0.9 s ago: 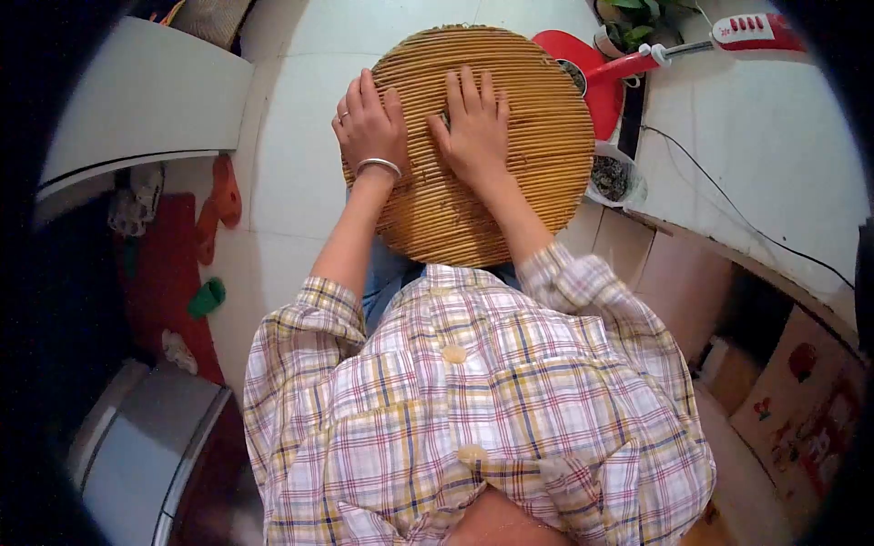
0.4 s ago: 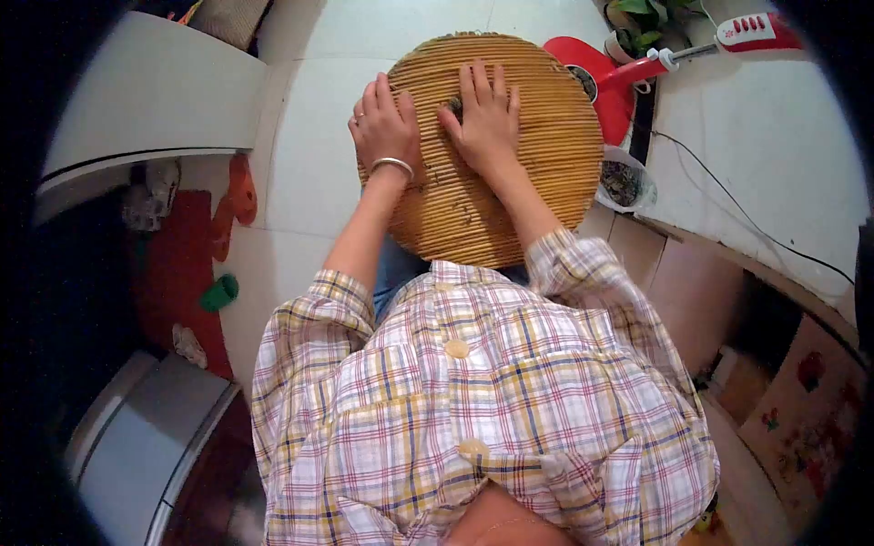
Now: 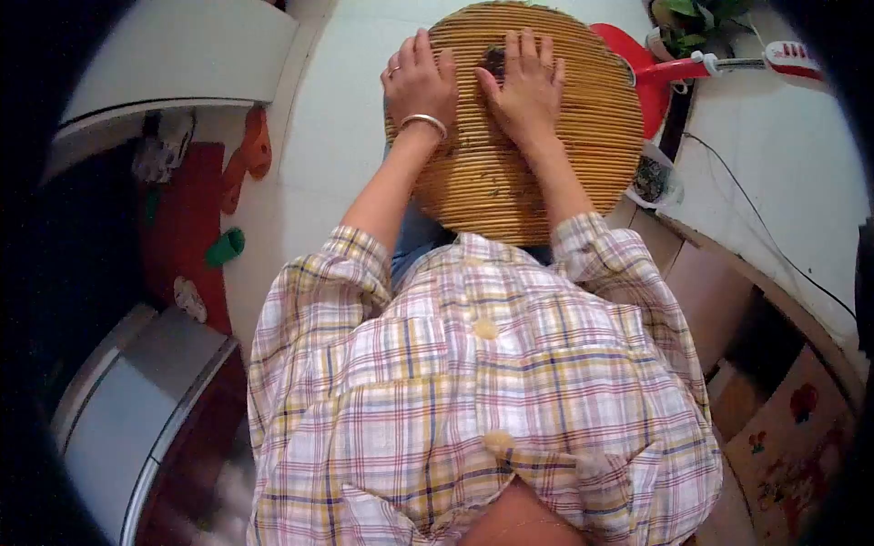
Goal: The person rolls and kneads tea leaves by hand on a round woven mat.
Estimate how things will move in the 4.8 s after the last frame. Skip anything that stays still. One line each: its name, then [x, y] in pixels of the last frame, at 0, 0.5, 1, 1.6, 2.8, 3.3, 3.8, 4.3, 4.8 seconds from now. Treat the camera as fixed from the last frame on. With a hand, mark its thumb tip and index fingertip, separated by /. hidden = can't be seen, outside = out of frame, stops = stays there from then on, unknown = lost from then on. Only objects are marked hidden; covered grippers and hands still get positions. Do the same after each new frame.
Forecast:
clump of dark green tea leaves: [503, 68] [495, 64] [495, 64] [495, 64] [511, 130] [497, 109] [487, 119] [508, 102] [516, 131]
left hand: [447, 54]/[420, 32] [448, 61]/[420, 38] [450, 57]/[421, 33] [449, 57]/[422, 33] [448, 58]/[419, 34] [447, 59]/[419, 36] [440, 58]/[419, 36] [445, 58]/[416, 33] [505, 83]/[473, 34]
right hand: [476, 73]/[513, 33] [485, 135]/[529, 90] [481, 117]/[528, 76] [482, 149]/[526, 102] [494, 134]/[521, 93] [527, 120]/[523, 91] [480, 114]/[472, 93] [494, 106]/[513, 69] [499, 126]/[525, 85]

